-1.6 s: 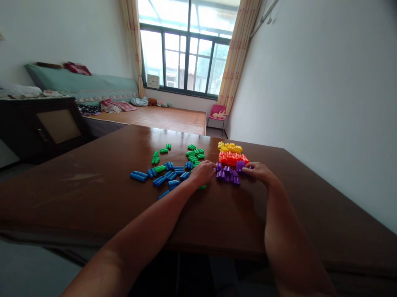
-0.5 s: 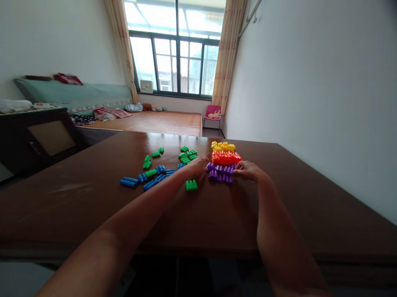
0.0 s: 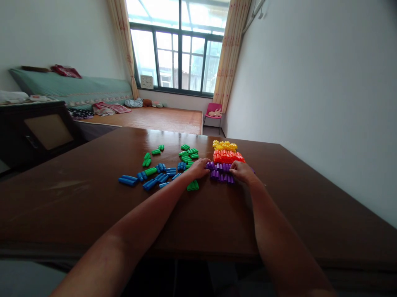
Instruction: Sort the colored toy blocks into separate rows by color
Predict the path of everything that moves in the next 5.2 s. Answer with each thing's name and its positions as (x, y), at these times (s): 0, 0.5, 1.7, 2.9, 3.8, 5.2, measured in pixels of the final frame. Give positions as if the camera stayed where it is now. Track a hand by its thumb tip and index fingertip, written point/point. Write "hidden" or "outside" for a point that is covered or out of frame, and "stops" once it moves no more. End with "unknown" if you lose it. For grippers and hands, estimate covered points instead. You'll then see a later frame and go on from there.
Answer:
row of purple blocks: (220, 167) (221, 167) (229, 167) (226, 167) (225, 167) (228, 168)
left hand: (208, 171)/(211, 163) (210, 170)/(212, 162) (207, 171)/(213, 170) (209, 172)/(213, 171) (209, 173)/(213, 172) (205, 170)/(211, 163)
right hand: (231, 171)/(232, 171) (229, 172)/(228, 167) (244, 165)/(247, 160) (236, 172)/(236, 166) (233, 172)/(233, 166) (251, 168)/(250, 169)

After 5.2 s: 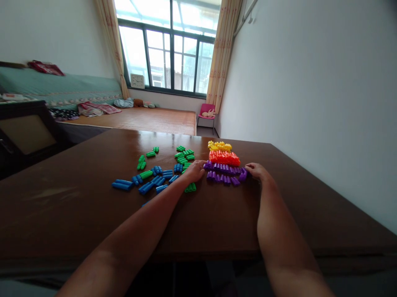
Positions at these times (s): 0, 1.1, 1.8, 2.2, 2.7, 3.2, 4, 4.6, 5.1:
left hand: (202, 171)/(208, 163) (205, 168)/(210, 162) (208, 171)/(210, 163) (207, 169)/(209, 163) (205, 173)/(209, 163) (204, 168)/(207, 160) (220, 168)/(223, 163) (212, 182)/(215, 172) (178, 170)/(180, 166)
right hand: (246, 168)/(245, 168) (237, 164)/(233, 165) (239, 159)/(236, 158) (236, 159)/(233, 158) (209, 168)/(207, 161) unknown

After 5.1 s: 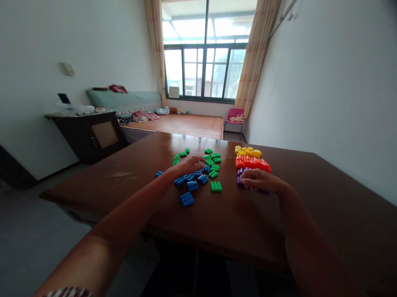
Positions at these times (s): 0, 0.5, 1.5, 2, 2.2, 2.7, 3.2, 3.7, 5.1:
wide green block: (216, 186) (202, 175) stops
left hand: (207, 168)/(209, 165) (191, 186)/(197, 181) (197, 177)/(204, 173) (248, 193)/(241, 167) (249, 191)/(242, 165) (248, 190)/(241, 166) (235, 166)/(234, 156) (241, 168)/(239, 155) (250, 190)/(246, 165)
right hand: (241, 183)/(243, 185) (210, 179)/(204, 173) (268, 197)/(284, 184) (263, 192)/(280, 178) (263, 191)/(279, 176) (262, 192)/(273, 173) (271, 169)/(271, 160) (262, 172)/(262, 158) (263, 192)/(270, 169)

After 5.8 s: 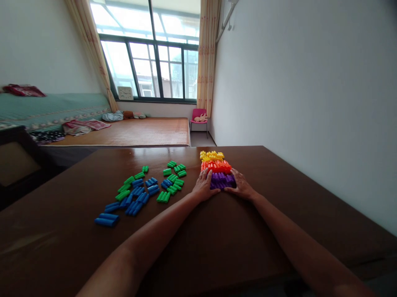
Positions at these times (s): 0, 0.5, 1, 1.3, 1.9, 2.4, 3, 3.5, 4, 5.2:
green block: hidden hidden hidden (176, 186) (178, 188) (195, 198) (215, 201) (218, 197) (215, 197) (213, 204)
green block: hidden hidden hidden hidden (134, 192) (123, 193) (217, 210) (223, 215) hidden (208, 205)
left hand: (219, 191)/(212, 171) (182, 199)/(182, 183) (144, 203)/(150, 193) (134, 195)/(134, 188) (129, 194)/(135, 191) (123, 191)/(129, 188) (192, 211)/(198, 208) (217, 226)/(218, 223) (221, 225)/(223, 218) (207, 211)/(209, 204)
right hand: (225, 189)/(230, 170) (244, 178)/(245, 170) unknown

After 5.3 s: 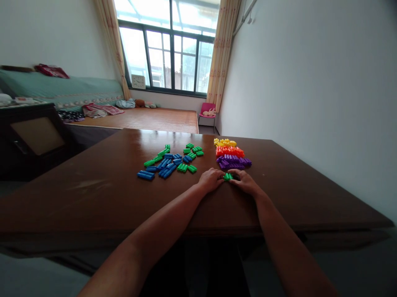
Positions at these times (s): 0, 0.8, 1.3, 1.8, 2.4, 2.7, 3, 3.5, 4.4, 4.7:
green block: (229, 177) (230, 177) (231, 177) (239, 176) (241, 176) (242, 178) stops
green block: (226, 177) (233, 177) (238, 178) stops
wide green block: (182, 167) (194, 177) (206, 185) (238, 176) stops
green block: (192, 168) (192, 168) (193, 173) (223, 175) (228, 176) stops
wide green block: (191, 156) (191, 156) (191, 156) (191, 156) (191, 156) (192, 156) (193, 157) (201, 167) (213, 174) (218, 175)
blue block: (187, 160) (187, 160) (187, 160) (187, 160) (187, 160) hidden hidden hidden (188, 167) (190, 168)
left hand: (224, 181)/(226, 176) (183, 171)/(188, 167) (193, 176)/(195, 172) (221, 178)/(223, 173) (227, 181)/(226, 172) (205, 164)/(206, 158) (194, 162)/(191, 156) (199, 173)/(199, 166) (213, 179)/(210, 172) (218, 181)/(217, 171)
right hand: (230, 182)/(228, 172) (222, 172)/(217, 166) (205, 190)/(204, 183) (238, 182)/(237, 174) (240, 181)/(238, 173) (251, 170)/(249, 168) (251, 172)/(249, 170) (252, 173)/(249, 171) (249, 173)/(246, 171) (247, 173)/(245, 172)

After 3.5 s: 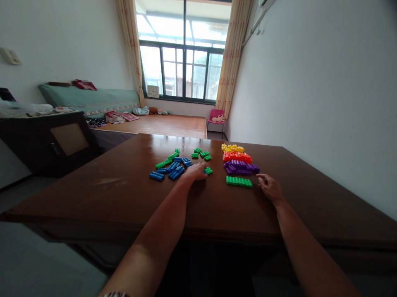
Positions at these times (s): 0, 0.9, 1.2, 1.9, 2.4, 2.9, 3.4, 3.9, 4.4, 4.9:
green block: (249, 183) (249, 183) (252, 183) (258, 183) stops
wide green block: (208, 171) (220, 178) (225, 179) (232, 178) (232, 178) (232, 178) (232, 178) (232, 178) (232, 178) hidden
bunch of green blocks: (202, 154) (202, 154) (202, 154) (202, 154) (202, 154) (202, 154) (211, 158) (212, 168) (208, 169) (205, 169)
left hand: (206, 176)/(206, 169) (220, 183)/(217, 176) (224, 185)/(223, 175) (221, 172)/(222, 167) (177, 157)/(174, 154) (202, 154)/(197, 148) (216, 167)/(217, 158) (213, 178)/(218, 170) (210, 177)/(208, 172) (206, 184)/(210, 177)
right hand: (259, 179)/(257, 176) (256, 178)/(254, 176) (254, 179)/(252, 178) (259, 177)/(260, 175) (260, 177)/(258, 174) (261, 176)/(259, 173) (262, 175)/(259, 173) (264, 177)/(260, 174) (265, 176)/(262, 172) (217, 172)/(213, 167)

